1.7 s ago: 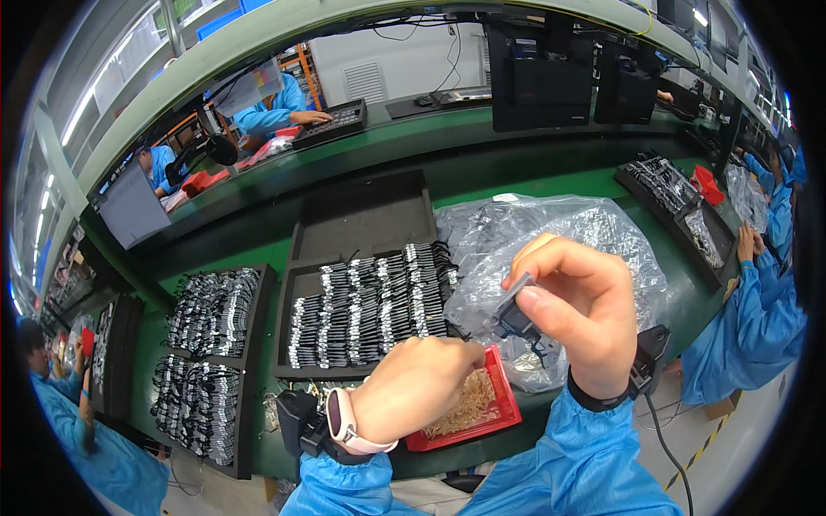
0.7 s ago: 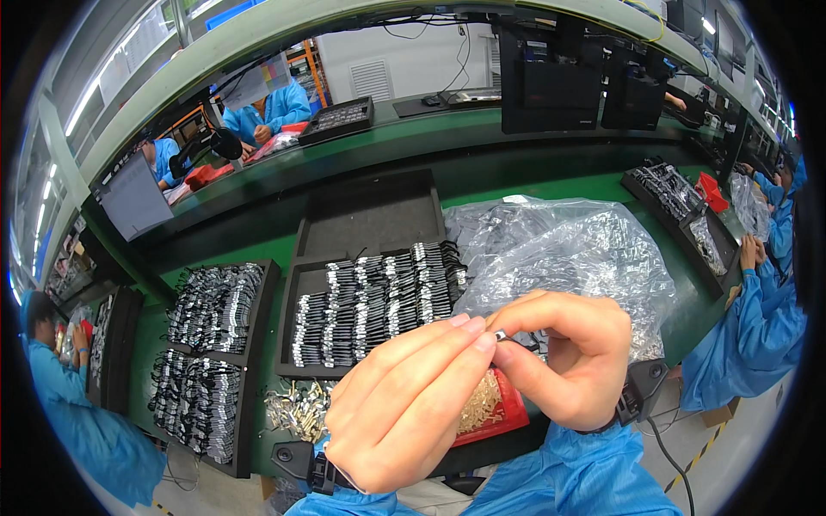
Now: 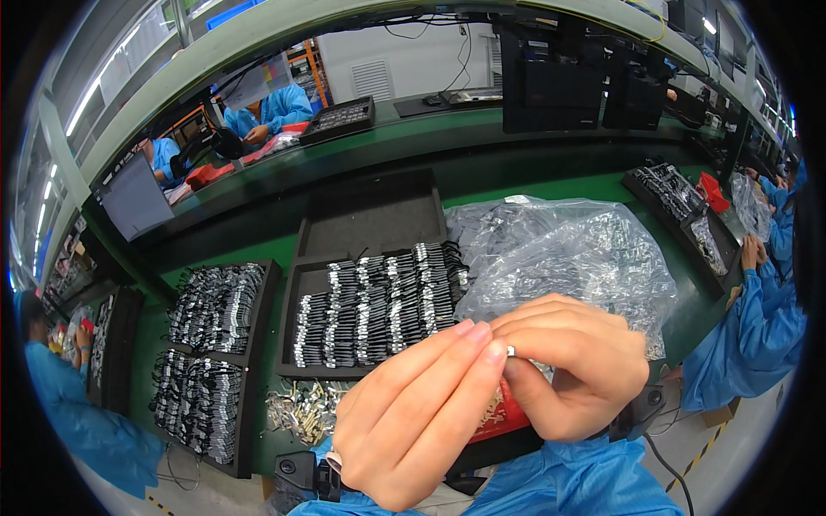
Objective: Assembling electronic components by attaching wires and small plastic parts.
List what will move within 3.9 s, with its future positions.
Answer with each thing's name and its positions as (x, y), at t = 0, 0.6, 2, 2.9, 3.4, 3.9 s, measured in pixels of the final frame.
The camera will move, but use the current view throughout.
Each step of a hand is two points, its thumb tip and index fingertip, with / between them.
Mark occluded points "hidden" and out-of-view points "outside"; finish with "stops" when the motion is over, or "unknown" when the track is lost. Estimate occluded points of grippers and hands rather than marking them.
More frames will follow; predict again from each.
gray plastic housing with attached cable: (508, 351) (506, 371) (506, 338) (487, 353) (298, 270) (315, 289)
left hand: (459, 367)/(485, 340) (513, 393)/(475, 334) (466, 353)/(453, 320) (426, 378)/(447, 349) (286, 280)/(287, 271) (306, 289)/(309, 283)
right hand: (495, 357)/(502, 338) (500, 374)/(505, 353) (510, 330)/(512, 311) (473, 321)/(463, 320) (543, 317)/(522, 318) (581, 364)/(571, 352)

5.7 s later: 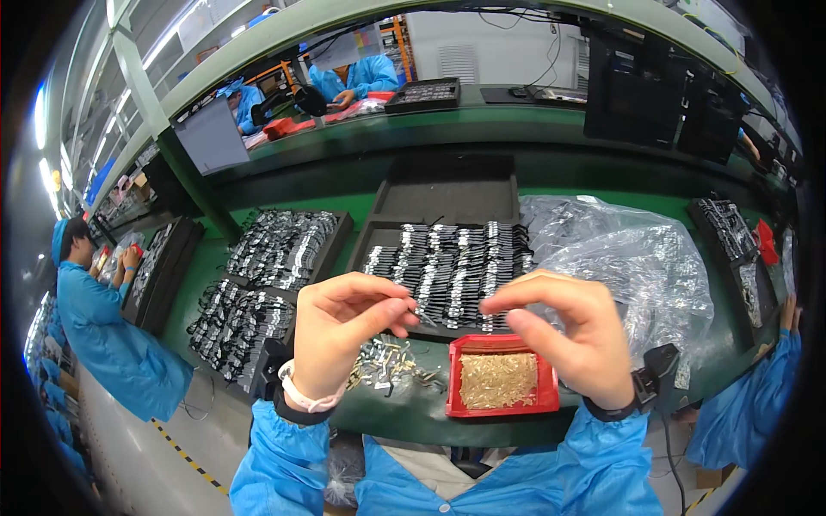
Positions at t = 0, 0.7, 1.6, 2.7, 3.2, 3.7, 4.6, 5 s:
black flex cable with gold tabs: (423, 317) (596, 277) (538, 355) (542, 298) (560, 328) (740, 266) (767, 290) (767, 292)
left hand: (398, 301)/(401, 291) (491, 272)/(490, 238) (515, 330)/(524, 320) (515, 308)/(524, 296) (524, 299)/(529, 300) (510, 363)/(510, 359) (560, 326)/(562, 315) (559, 323)/(560, 317)
right hand: (510, 320)/(498, 303) (546, 311)/(554, 280) (542, 346)/(529, 318) (544, 305)/(544, 291) (559, 322)/(569, 304) (742, 276)/(740, 257) (780, 286)/(779, 265) (778, 290)/(778, 272)

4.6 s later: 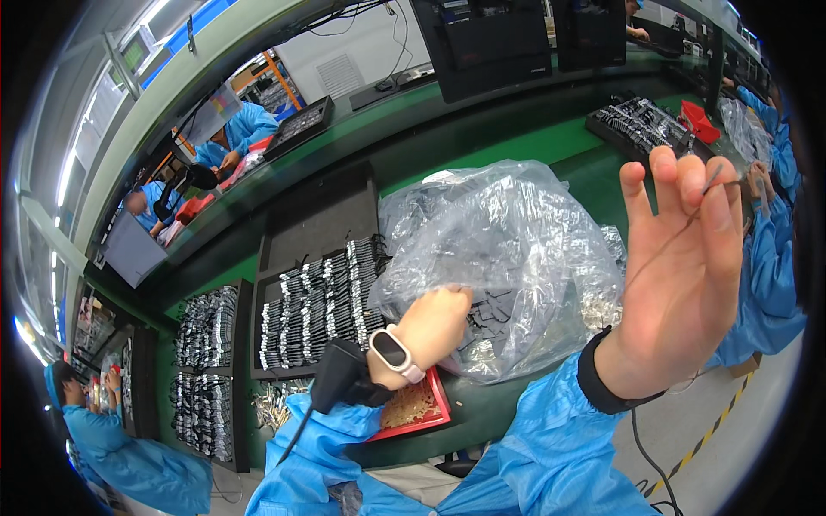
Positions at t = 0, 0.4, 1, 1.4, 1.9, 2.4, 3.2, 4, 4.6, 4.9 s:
black flex cable with gold tabs: (688, 222) (691, 222) (557, 265) (407, 282) (330, 351) (300, 347) (288, 377) (286, 363) (286, 356) (301, 329)
flat gray plastic housing: hidden hidden (328, 294) (269, 271) (245, 296) (240, 344) (259, 358) (260, 352) (263, 351) (242, 335)
left hand: (461, 318)/(459, 306) (454, 317)/(455, 310) (304, 294)/(307, 295) (264, 291)/(270, 282) (243, 331)/(245, 284) (266, 354)/(247, 337) (272, 382)/(232, 364) (264, 382)/(236, 360) (283, 377)/(237, 363) (263, 348)/(221, 344)
right hand: (715, 205)/(703, 169) (716, 211)/(708, 180) (573, 238)/(579, 192) (407, 275)/(413, 249) (326, 336)/(323, 314) (294, 368)/(284, 344) (291, 384)/(284, 376) (286, 387)/(272, 368) (280, 386)/(274, 353) (306, 350)/(303, 327)

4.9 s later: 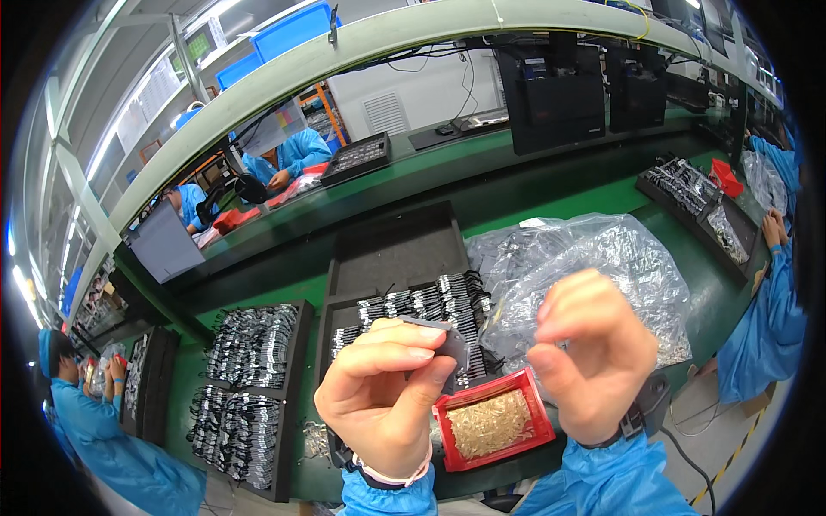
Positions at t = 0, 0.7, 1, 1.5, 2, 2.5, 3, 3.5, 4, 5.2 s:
black flex cable with gold tabs: (506, 337) (507, 295) hidden hidden hidden hidden hidden (505, 307) (513, 307) (496, 326)
flat gray plastic housing: (441, 346) (544, 308) (573, 344) (584, 356) (610, 362) (628, 364) (561, 354) (536, 343) (540, 344) (513, 361)
left hand: (458, 360)/(417, 356) (549, 378)/(571, 358) (535, 365)/(525, 308) (541, 371)/(518, 306) (556, 373)/(532, 308) (559, 350)/(547, 351) (456, 351)/(443, 333) (475, 343)/(477, 322) (482, 353)/(489, 320) (455, 333)/(454, 317)
right hand: (513, 356)/(541, 326) (533, 293)/(529, 286) (559, 315)/(548, 314) (566, 321)/(580, 317) (642, 350)/(599, 311) (613, 351)/(611, 324) (547, 321)/(551, 320) (529, 313)/(518, 306) (533, 311)/(522, 304) (518, 328)/(514, 313)

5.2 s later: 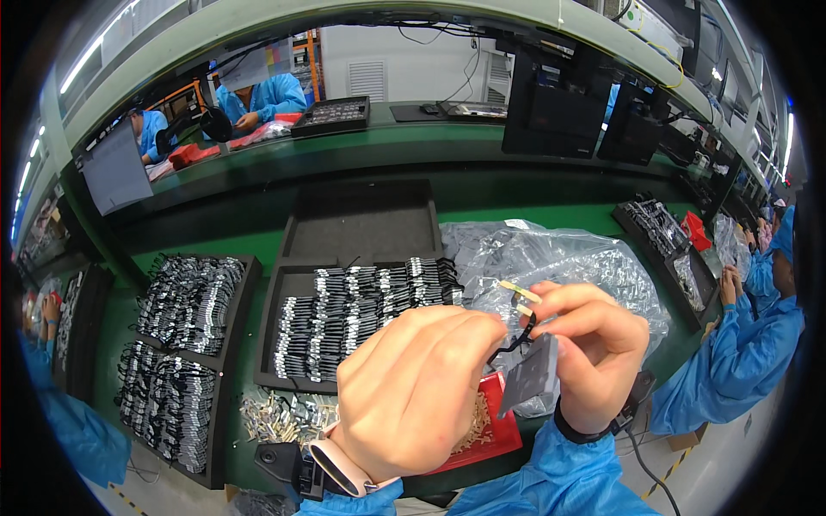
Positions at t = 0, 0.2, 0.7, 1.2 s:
flat gray plastic housing: (532, 375) (517, 384) (512, 389) (513, 396)
left hand: (471, 337)/(485, 320) (472, 341)/(486, 315) (483, 346)/(494, 320) (485, 341)/(502, 320)
right hand: (539, 340)/(541, 323) (529, 353)/(534, 344) (520, 361)/(532, 350) (518, 369)/(530, 359)

